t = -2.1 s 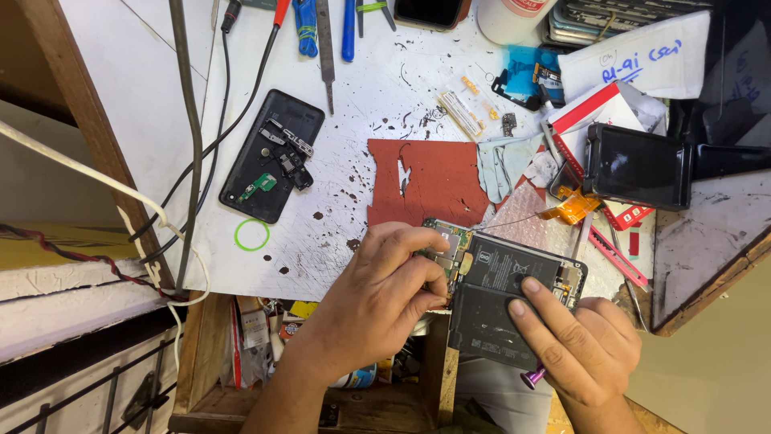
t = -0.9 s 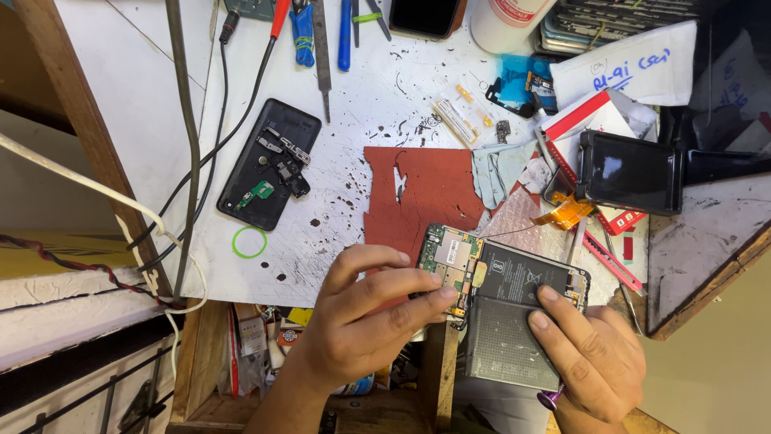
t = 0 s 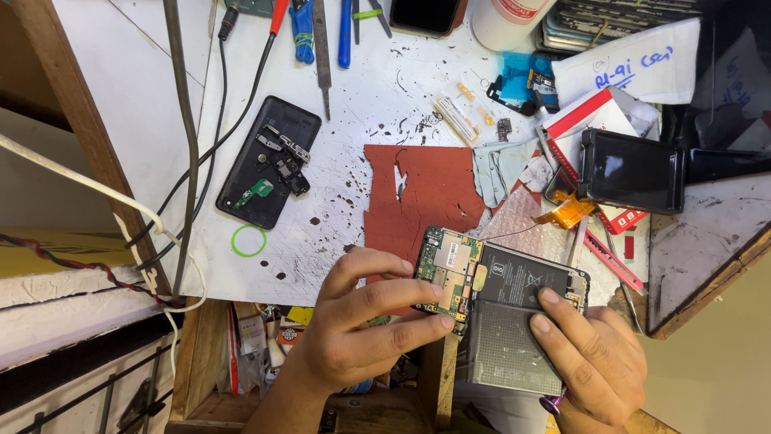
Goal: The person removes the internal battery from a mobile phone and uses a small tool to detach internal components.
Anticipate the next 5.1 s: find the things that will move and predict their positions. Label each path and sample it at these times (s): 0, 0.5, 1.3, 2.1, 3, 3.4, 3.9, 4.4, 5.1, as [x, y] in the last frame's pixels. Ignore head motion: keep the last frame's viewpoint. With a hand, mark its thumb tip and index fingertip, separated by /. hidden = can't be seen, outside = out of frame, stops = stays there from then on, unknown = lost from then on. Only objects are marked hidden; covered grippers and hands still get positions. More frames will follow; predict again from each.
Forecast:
opened black smartphone: [500, 283] [494, 290] [490, 292] [430, 297] [430, 298] [433, 294] [433, 289] [448, 277] [449, 273]
black phone battery with orange label: [516, 347] [509, 353] [509, 355] [476, 277] [471, 275] [477, 274] [479, 273] [502, 273] [497, 264]
purple precision screwdriver: [553, 403] [548, 407] [546, 410] [536, 317] [532, 311] [536, 316] [535, 314] [540, 316] [544, 314]
left hand: [436, 325]/[452, 324] [427, 312]/[448, 305] [435, 324]/[447, 311] [419, 274]/[387, 191] [412, 267]/[385, 194] [422, 268]/[390, 191] [435, 273]/[417, 234] [331, 235]/[383, 218] [326, 231]/[380, 226]
right hand: [546, 362]/[546, 312] [546, 368]/[539, 318] [533, 356]/[534, 317] [469, 315]/[475, 309] [468, 310]/[480, 305] [468, 309]/[466, 292] [471, 313]/[469, 297] [486, 309]/[514, 300] [486, 301]/[511, 319]

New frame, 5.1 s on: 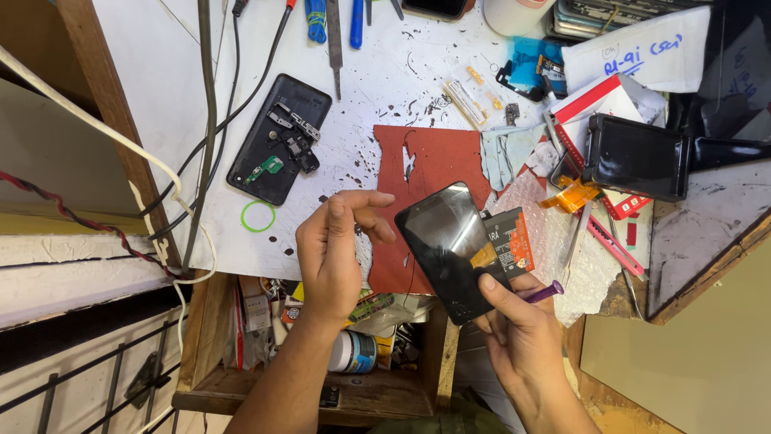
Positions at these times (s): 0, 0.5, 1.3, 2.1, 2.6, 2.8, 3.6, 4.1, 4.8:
opened black smartphone: [452, 253] [454, 252] [455, 251] [451, 251] [450, 252] [455, 246] [444, 217] [446, 216] [448, 209]
black phone battery with orange label: [499, 245] [502, 246] [502, 245] [499, 245] [499, 246] [506, 250] [447, 256] stops
purple precision screwdriver: [543, 293] [544, 294] [545, 293] [542, 293] [541, 295] [550, 300] [489, 297] [486, 294] [481, 304]
left hand: [335, 202]/[386, 202] [336, 200]/[386, 202] [337, 200]/[387, 202] [337, 201]/[387, 204] [337, 201]/[387, 204] [335, 200]/[386, 202] [397, 220]/[393, 210] [407, 214]/[405, 208] [418, 216]/[420, 208]
right hand: [487, 280]/[511, 299] [489, 281]/[519, 298] [489, 280]/[522, 294] [487, 280]/[519, 291] [486, 280]/[519, 289] [487, 275]/[518, 299] [486, 273]/[460, 238] [481, 277]/[460, 240] [475, 282]/[460, 245]

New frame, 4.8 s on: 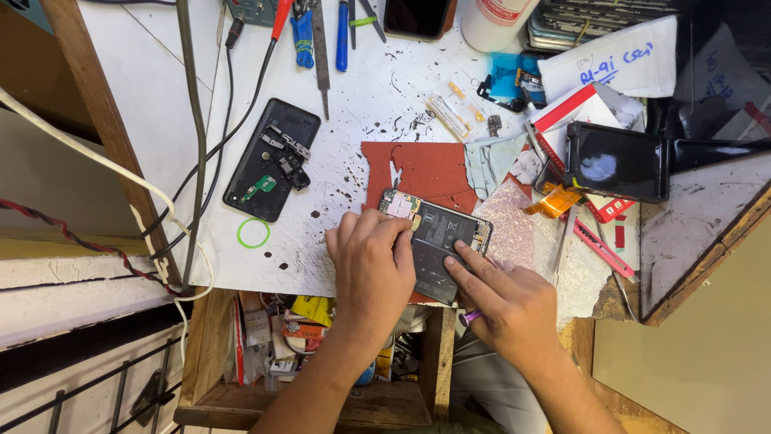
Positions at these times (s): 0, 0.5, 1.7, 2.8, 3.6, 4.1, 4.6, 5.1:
opened black smartphone: [435, 225] [435, 228] [435, 231] [426, 233] [425, 244] [421, 236] [424, 233] [423, 229]
black phone battery with orange label: [431, 270] [430, 271] [509, 195] [487, 179] stops
purple precision screwdriver: [471, 317] [472, 318] [543, 255] [438, 221] [413, 222] [442, 243] [450, 260] [450, 261]
left hand: [407, 234]/[408, 225] [408, 244]/[412, 227] [400, 234]/[398, 230] [401, 234]/[396, 219] [382, 222]/[379, 212] [403, 253]/[399, 239] [406, 254]/[414, 245] [403, 252]/[413, 240]
right hand: [465, 296]/[447, 260] [467, 300]/[448, 262] [532, 216]/[533, 194] [428, 234]/[420, 218] [421, 226]/[407, 215] [448, 243]/[414, 223] [458, 250]/[421, 227] [460, 248]/[421, 224]

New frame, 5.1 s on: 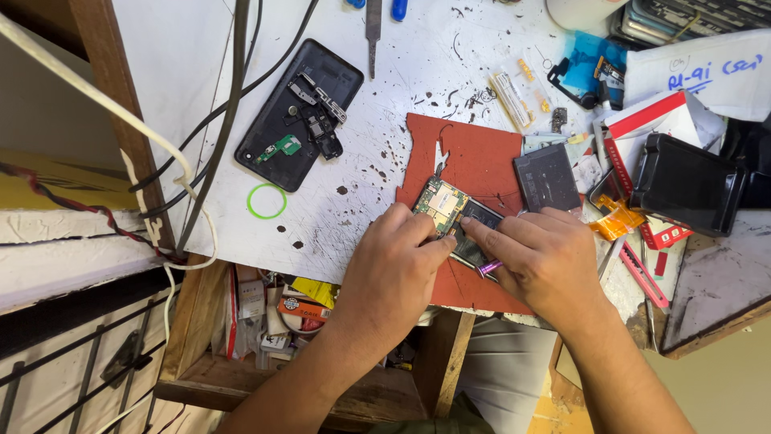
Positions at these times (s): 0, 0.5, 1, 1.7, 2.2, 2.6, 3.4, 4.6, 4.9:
opened black smartphone: [465, 228] [462, 222] [469, 228] [480, 247] [481, 255] [483, 257] [431, 213] [446, 206] [447, 206]
black phone battery with orange label: [547, 181] [547, 181] [547, 181] [547, 181] [547, 181] [547, 181] [547, 181] [454, 264] [452, 257]
purple precision screwdriver: [489, 268] [487, 265] [523, 248] [530, 292] [533, 303] [534, 309] [640, 164] [557, 99] [557, 99]
left hand: [441, 252]/[452, 238] [436, 251]/[449, 234] [430, 228]/[432, 216] [461, 259]/[449, 194] [456, 263]/[458, 222] [457, 262]/[464, 224] [400, 212]/[399, 178] [409, 208]/[413, 178] [410, 210]/[414, 179]
right hand: [500, 254]/[464, 221] [497, 251]/[465, 217] [485, 253]/[510, 217] [482, 286]/[537, 237] [487, 291]/[541, 244] [487, 289]/[547, 250] [654, 178]/[662, 156] [473, 250]/[471, 238] [469, 246]/[467, 236]

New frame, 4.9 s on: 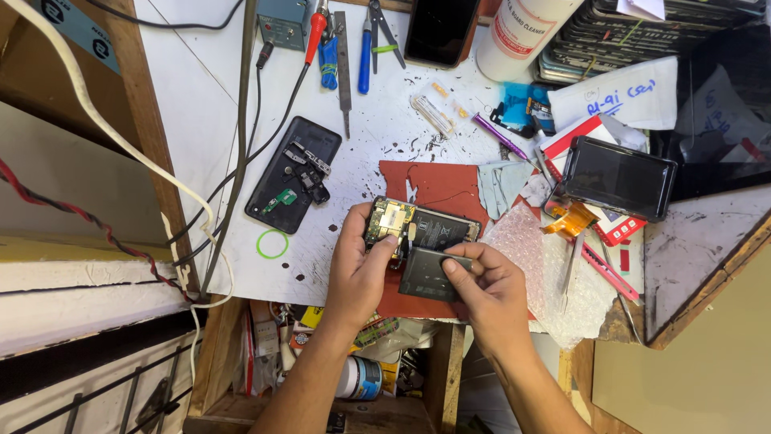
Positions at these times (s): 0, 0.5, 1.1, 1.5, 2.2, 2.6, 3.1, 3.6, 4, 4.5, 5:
opened black smartphone: [423, 230] [424, 232] [423, 235] [425, 236] [436, 243] [439, 248] stops
black phone battery with orange label: [435, 275] [432, 276] [431, 279] [436, 279] [452, 262] [461, 250] [460, 248] [468, 246] stops
left hand: [392, 237]/[393, 211] [399, 236]/[394, 213] [401, 237]/[391, 216] [401, 237]/[392, 218] [396, 232]/[411, 222] [422, 268]/[405, 211] [427, 264]/[432, 240] stops
right hand: [448, 264]/[447, 256] [444, 265]/[442, 257] [443, 268]/[441, 260] [444, 267]/[445, 252] [462, 280]/[453, 240] [472, 267]/[464, 240] [468, 263]/[466, 234] [449, 278]/[450, 268] [456, 275]/[441, 260] [454, 282]/[438, 255] [468, 280]/[462, 264]

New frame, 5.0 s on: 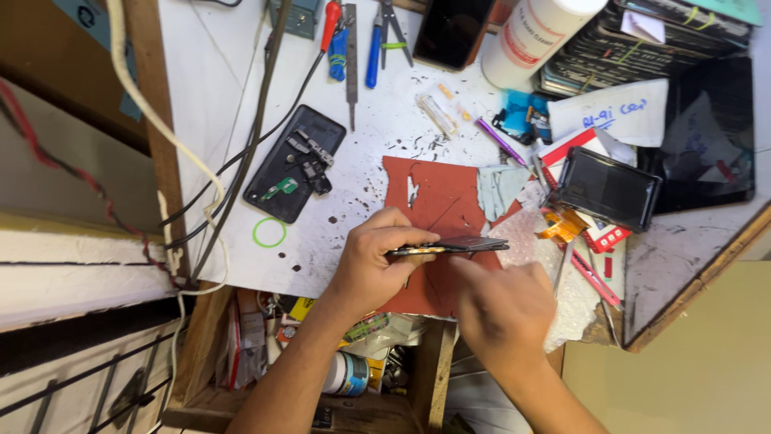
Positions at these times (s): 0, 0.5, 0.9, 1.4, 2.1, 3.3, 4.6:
opened black smartphone: [443, 248] [439, 255] [430, 255] [425, 257] [435, 256] stops
metal tweezers: [563, 266] [563, 266] [563, 266] [563, 266] [565, 254] [532, 290] [527, 292]
left hand: [430, 257]/[434, 238] [428, 263]/[433, 245] [412, 267]/[428, 249] [408, 265]/[422, 251] [417, 262]/[426, 245] [423, 260]/[427, 242] [425, 257]/[426, 242]
right hand: [469, 276]/[465, 259] [447, 300]/[450, 281] [410, 280]/[410, 258] [418, 273]/[415, 250] [547, 256]/[572, 251] [487, 281]/[495, 274] [475, 276]/[485, 271]

